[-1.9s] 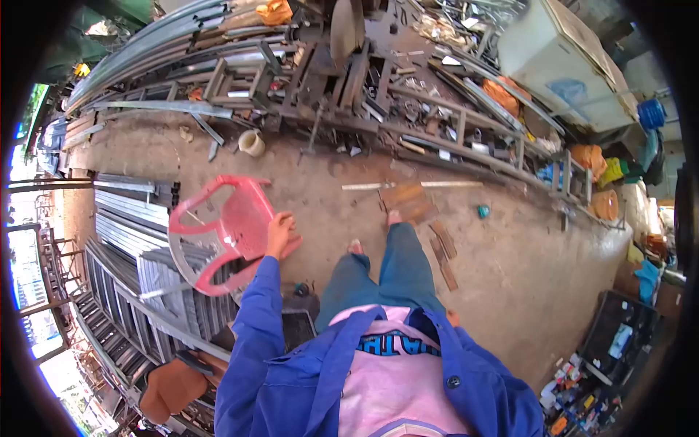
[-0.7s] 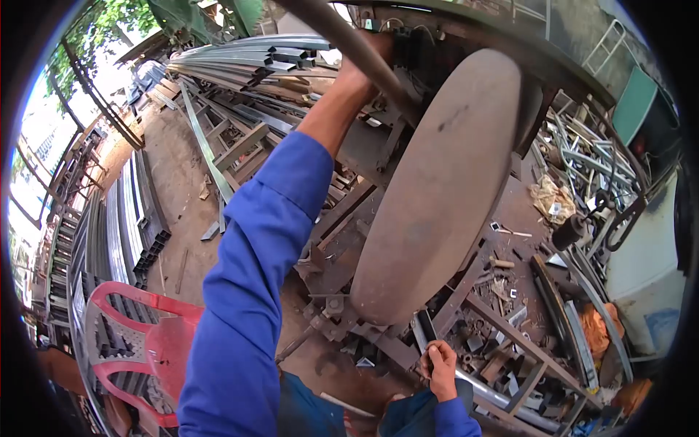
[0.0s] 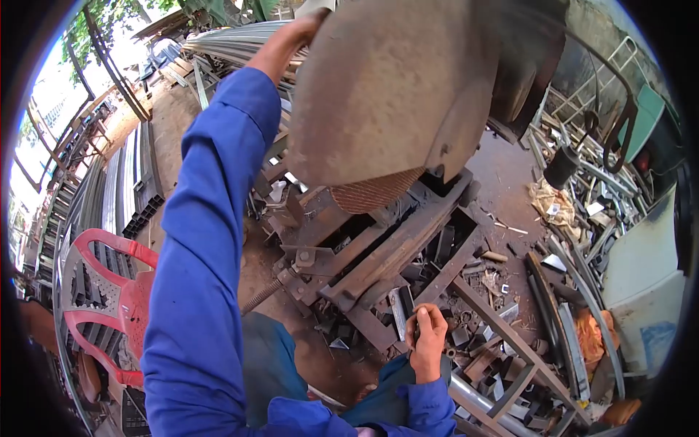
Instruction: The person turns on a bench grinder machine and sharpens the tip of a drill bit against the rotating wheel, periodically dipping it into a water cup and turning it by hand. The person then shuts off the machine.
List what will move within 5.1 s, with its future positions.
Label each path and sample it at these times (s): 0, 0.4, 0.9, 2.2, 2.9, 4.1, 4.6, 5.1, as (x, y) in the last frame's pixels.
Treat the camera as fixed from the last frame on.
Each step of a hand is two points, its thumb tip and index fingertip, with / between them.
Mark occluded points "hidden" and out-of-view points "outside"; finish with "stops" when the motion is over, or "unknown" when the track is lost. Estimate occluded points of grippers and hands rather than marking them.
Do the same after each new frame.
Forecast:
steel twist drill bit: (416, 330) (412, 304) (391, 266) (374, 222) (378, 222) (376, 217) (378, 253) (363, 252)
left hand: (340, 47)/(338, 40) (337, 28)/(327, 26) (378, 298)/(382, 278) (380, 282)/(386, 267) (375, 294)/(383, 274) (370, 291)/(377, 279) (372, 287)/(378, 278) (367, 280)/(365, 273)
right hand: (422, 307)/(415, 312) (417, 284)/(410, 283) (397, 245)/(398, 239) (374, 220)/(378, 217) (380, 216)/(384, 211) (375, 215)/(383, 209) (378, 241)/(369, 231) (363, 239)/(362, 232)

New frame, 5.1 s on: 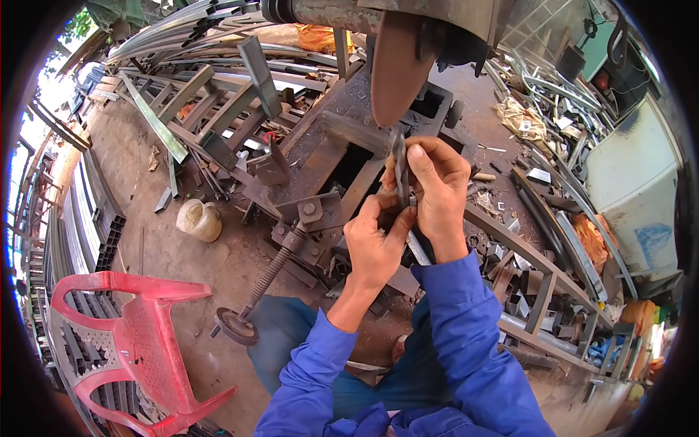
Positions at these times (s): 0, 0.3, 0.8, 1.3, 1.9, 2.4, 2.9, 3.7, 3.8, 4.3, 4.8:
steel twist drill bit: (402, 170) (407, 150) (397, 132) (399, 134) (403, 134) (405, 130) (402, 127) (416, 176) (414, 186) (336, 226) (252, 267)
left hand: (409, 207)/(403, 200) (412, 205)/(405, 185) (406, 211)/(404, 176) (417, 226)/(426, 203) (425, 230)/(433, 209) (420, 229)/(428, 204) (419, 229)/(427, 206) (412, 224)/(414, 212) (406, 223)/(407, 214) (344, 234)/(337, 223) (268, 275)/(258, 268)
right hand: (408, 148)/(399, 144) (404, 142)/(400, 135) (396, 136)/(393, 132) (402, 141)/(406, 132) (407, 138)/(408, 130) (409, 137)/(410, 131) (406, 135)/(408, 125) (432, 169)/(407, 159) (434, 180)/(406, 169) (329, 226)/(310, 220) (235, 264)/(232, 268)

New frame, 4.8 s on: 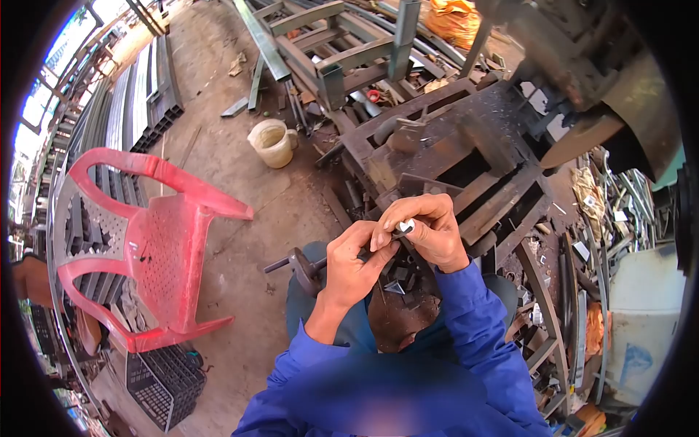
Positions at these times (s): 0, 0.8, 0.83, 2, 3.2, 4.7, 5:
steel twist drill bit: (398, 233) hidden hidden (429, 220) (556, 185) stops
left hand: (396, 243)/(387, 232) (259, 140)/(257, 141) (260, 140)/(259, 141) (397, 249)/(401, 223) (531, 226)/(532, 200) (538, 235)/(553, 187) (539, 235)/(552, 187)
right hand: (406, 228)/(388, 228) (323, 212)/(325, 198) (323, 212)/(326, 198) (446, 244)/(448, 215) (564, 197)/(559, 178) (563, 197)/(564, 181) (563, 197)/(565, 181)

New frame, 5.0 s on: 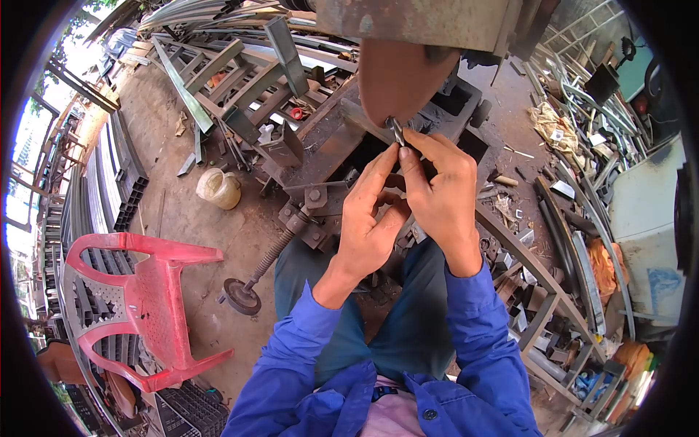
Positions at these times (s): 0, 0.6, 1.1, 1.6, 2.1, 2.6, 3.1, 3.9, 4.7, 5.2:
steel twist drill bit: (399, 135) (400, 137) (403, 135) (403, 137) (397, 130) (418, 203) (414, 212) (406, 148) (397, 139) (397, 138)
left hand: (402, 205)/(396, 145) (402, 205)/(400, 148) (402, 199)/(401, 144) (405, 201)/(405, 147) (403, 206)/(400, 140) (402, 225)/(406, 188) (417, 229)/(408, 209) (410, 191)/(399, 150) (405, 192)/(392, 144) (405, 197)/(398, 147)
right hand: (407, 152)/(405, 131) (409, 152)/(404, 135) (413, 149)/(406, 132) (412, 149)/(409, 136) (407, 150)/(403, 127) (425, 207)/(413, 176) (426, 223)/(421, 199) (408, 161)/(405, 138) (399, 151)/(397, 133) (405, 152)/(401, 136)

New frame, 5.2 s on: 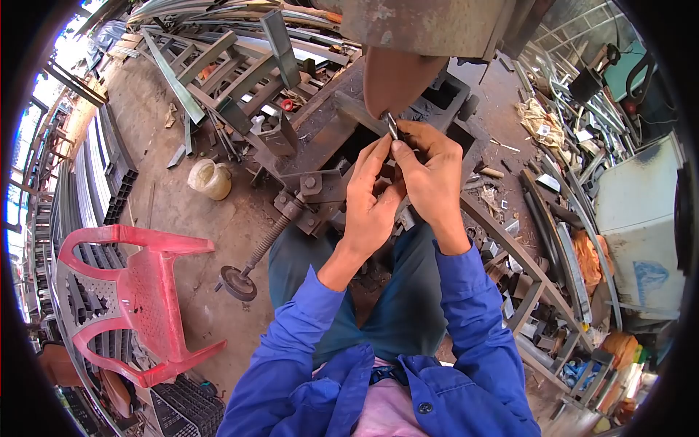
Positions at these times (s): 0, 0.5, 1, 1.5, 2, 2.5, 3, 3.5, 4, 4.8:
steel twist drill bit: (392, 129) (396, 128) (398, 129) (394, 126) (397, 159) (407, 232) (403, 232) (403, 153) (393, 121) (388, 119)
left hand: (398, 183)/(393, 137) (400, 185)/(397, 137) (400, 179)/(397, 134) (398, 181)/(394, 131) (392, 215)/(386, 163) (388, 268)/(391, 236) (393, 272)/(393, 227) (412, 216)/(391, 152) (415, 194)/(383, 127) (411, 203)/(381, 124)
right hand: (399, 142)/(395, 127) (402, 140)/(400, 126) (404, 141)/(404, 127) (400, 138)/(399, 122) (403, 174)/(389, 145) (414, 251)/(407, 224) (407, 259)/(410, 229) (405, 166)/(403, 142) (399, 134)/(394, 117) (396, 132)/(392, 112)

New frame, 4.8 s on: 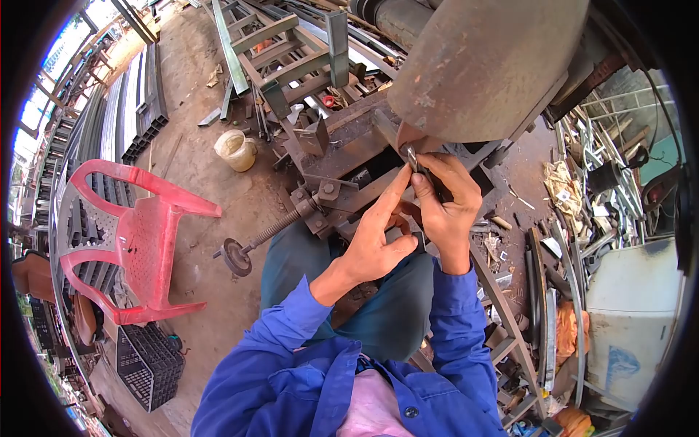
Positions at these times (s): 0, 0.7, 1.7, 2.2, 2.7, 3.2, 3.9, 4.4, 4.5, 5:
steel twist drill bit: (413, 162) (414, 165) (415, 170) (411, 166) (411, 166) (411, 166) (414, 166) (418, 165) (420, 168) (429, 183)
left hand: (411, 240)/(406, 164) (408, 239)/(408, 166) (406, 238)/(405, 169) (405, 236)/(403, 167) (404, 236)/(403, 168) (403, 236)/(405, 166) (406, 235)/(410, 169) (410, 232)/(416, 170) (412, 234)/(419, 174) (410, 246)/(423, 183)
right hand: (417, 175)/(419, 157) (420, 175)/(421, 157) (411, 180)/(416, 164) (414, 175)/(414, 158) (415, 176)/(415, 158) (415, 180)/(417, 159) (418, 179)/(420, 160) (421, 177)/(424, 163) (423, 181)/(426, 165) (426, 192)/(431, 176)

